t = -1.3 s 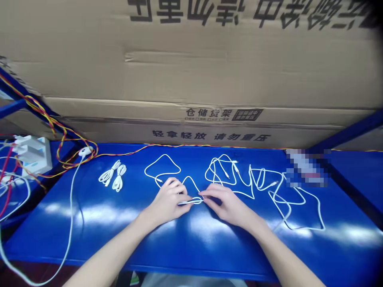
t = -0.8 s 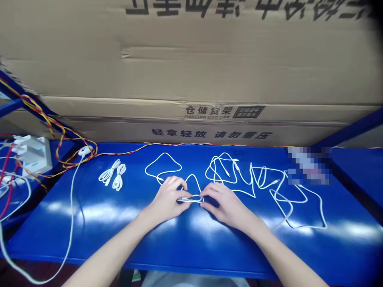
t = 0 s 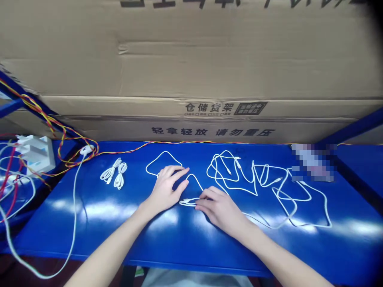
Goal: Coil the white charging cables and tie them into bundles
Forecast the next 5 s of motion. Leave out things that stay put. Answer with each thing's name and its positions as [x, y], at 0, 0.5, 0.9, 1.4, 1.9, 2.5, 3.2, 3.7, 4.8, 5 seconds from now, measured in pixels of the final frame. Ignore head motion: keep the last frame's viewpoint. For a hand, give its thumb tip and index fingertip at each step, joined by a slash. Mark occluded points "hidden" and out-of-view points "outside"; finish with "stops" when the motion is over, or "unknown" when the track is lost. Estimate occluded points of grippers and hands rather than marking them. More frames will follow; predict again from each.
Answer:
left hand: [188, 183]/[193, 173] [178, 196]/[187, 193] [187, 202]/[191, 188] [190, 191]/[189, 187] [191, 195]/[193, 195] [190, 194]/[190, 196] [169, 190]/[166, 189] [186, 189]/[190, 191] [167, 185]/[167, 183] [143, 176]/[155, 169]
right hand: [197, 206]/[196, 207] [199, 197]/[198, 199] [200, 196]/[196, 198] [194, 202]/[193, 195] [201, 200]/[192, 197] [200, 205]/[194, 199] [203, 200]/[195, 200] [203, 205]/[193, 204] [195, 210]/[191, 207] [195, 211]/[191, 208]

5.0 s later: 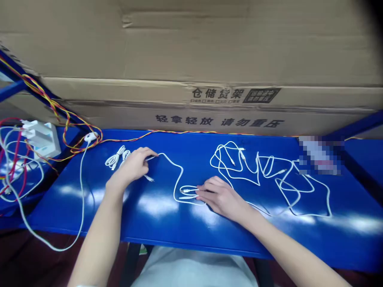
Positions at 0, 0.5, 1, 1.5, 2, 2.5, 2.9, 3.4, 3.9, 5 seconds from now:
white charging cable: [186, 190] [187, 190] [186, 186] [187, 188] [189, 188] [193, 187] [194, 187] [193, 185] [189, 184] [189, 185]
left hand: [147, 164]/[158, 157] [180, 201]/[182, 181] [182, 192]/[187, 179] [190, 201]/[196, 180] [190, 193]/[196, 190] [191, 191]/[193, 195] [188, 190]/[189, 194] [189, 187]/[190, 191] [188, 187]/[193, 184] [191, 189]/[195, 184]
right hand: [198, 198]/[194, 196] [199, 194]/[194, 187] [195, 199]/[193, 186] [198, 199]/[192, 192] [199, 194]/[192, 192] [201, 195]/[195, 187] [211, 185]/[203, 182] [196, 194]/[194, 176] [199, 191]/[192, 187] [198, 188]/[192, 187]

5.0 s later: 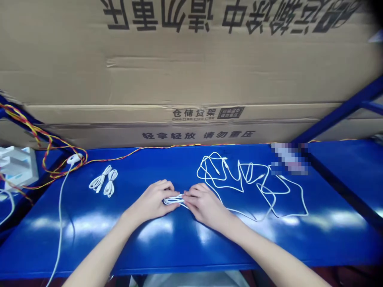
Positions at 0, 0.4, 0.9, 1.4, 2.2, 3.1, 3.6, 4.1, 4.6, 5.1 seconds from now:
white charging cable: [177, 199] [181, 196] [180, 197] [182, 198] [183, 197] [180, 189] [186, 192] [187, 195] [185, 195] [186, 192]
black twist tie: hidden hidden hidden hidden [228, 149] [204, 175] [188, 193] [186, 192] [184, 193] [187, 191]
left hand: [179, 203]/[183, 197] [180, 201]/[181, 196] [180, 201]/[186, 199] [181, 202]/[184, 199] [180, 201]/[184, 200] [182, 189]/[183, 190] [184, 196]/[188, 195] stops
right hand: [186, 201]/[181, 201] [194, 198]/[196, 197] [187, 202]/[184, 197] [189, 199]/[184, 194] [229, 151]/[228, 152] [189, 199]/[190, 202] [191, 195]/[191, 199] [189, 186]/[189, 190] [189, 195]/[183, 191] [192, 193]/[188, 190]

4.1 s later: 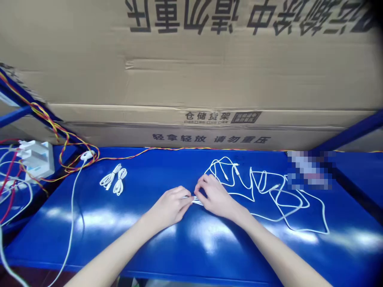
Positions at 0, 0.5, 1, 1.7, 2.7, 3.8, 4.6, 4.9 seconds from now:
white charging cable: [195, 200] [192, 200] [194, 197] [195, 197] [190, 200] [194, 201] [169, 196] [127, 188]
left hand: [192, 203]/[196, 204] [192, 201]/[193, 203] [192, 201]/[195, 201] [189, 205]/[194, 203] [185, 208]/[190, 208] [194, 196]/[193, 196] [167, 197]/[169, 195] [131, 188]/[129, 188]
right hand: [197, 190]/[197, 194] [198, 201]/[191, 196] [201, 199]/[196, 195] [194, 206]/[195, 210] [193, 206]/[187, 202] [201, 205]/[194, 211] [202, 211]/[193, 201] [234, 191]/[255, 169]

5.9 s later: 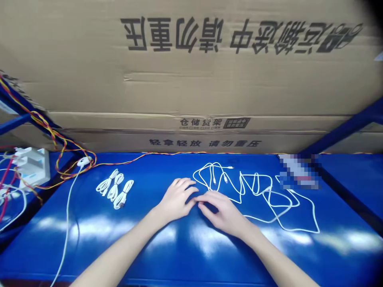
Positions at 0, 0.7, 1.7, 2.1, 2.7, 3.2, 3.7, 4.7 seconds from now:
white charging cable: [209, 178] [207, 181] [194, 188] [189, 197] [200, 215] [184, 193] [163, 183] [159, 185]
white charging cable: [257, 189] [257, 188] [254, 187] [255, 193] [230, 191] [213, 201] [225, 201] [233, 187]
white charging cable: [294, 209] [294, 209] [294, 209] [287, 204] [290, 211] [290, 211] [289, 210] [300, 209]
left hand: [196, 199]/[198, 192] [193, 199]/[202, 188] [181, 188]/[180, 190] [175, 188]/[172, 190] [200, 213]/[209, 198] [176, 184]/[183, 186] [116, 157]/[142, 153] [136, 164]/[141, 156]
right hand: [203, 202]/[196, 198] [230, 191]/[225, 183] [261, 180]/[259, 178] [304, 176]/[296, 180] [211, 233]/[208, 219] [218, 194]/[218, 180] [242, 180]/[244, 173] [231, 196]/[228, 178]

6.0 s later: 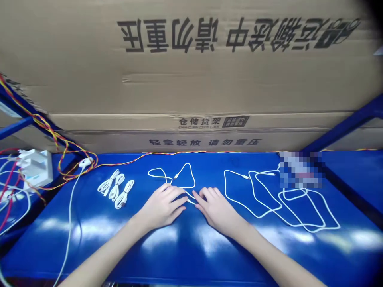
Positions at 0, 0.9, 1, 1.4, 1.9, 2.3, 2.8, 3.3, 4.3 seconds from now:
white charging cable: [175, 182] [176, 187] [176, 187] [178, 189] [184, 193] [184, 197] [177, 196] [175, 191] [183, 208]
left hand: [183, 207]/[190, 199] [178, 208]/[185, 199] [181, 211]/[185, 200] [172, 207]/[176, 205] [193, 219]/[190, 203] [193, 211]/[190, 201] [174, 197]/[177, 190] [147, 177]/[147, 174] [183, 209]/[186, 212]
right hand: [197, 206]/[192, 194] [192, 204]/[191, 198] [191, 205]/[189, 199] [198, 193]/[198, 192] [193, 203]/[187, 197] [197, 215]/[193, 208] [202, 211]/[192, 205] [204, 205]/[196, 201] [195, 216]/[187, 213]

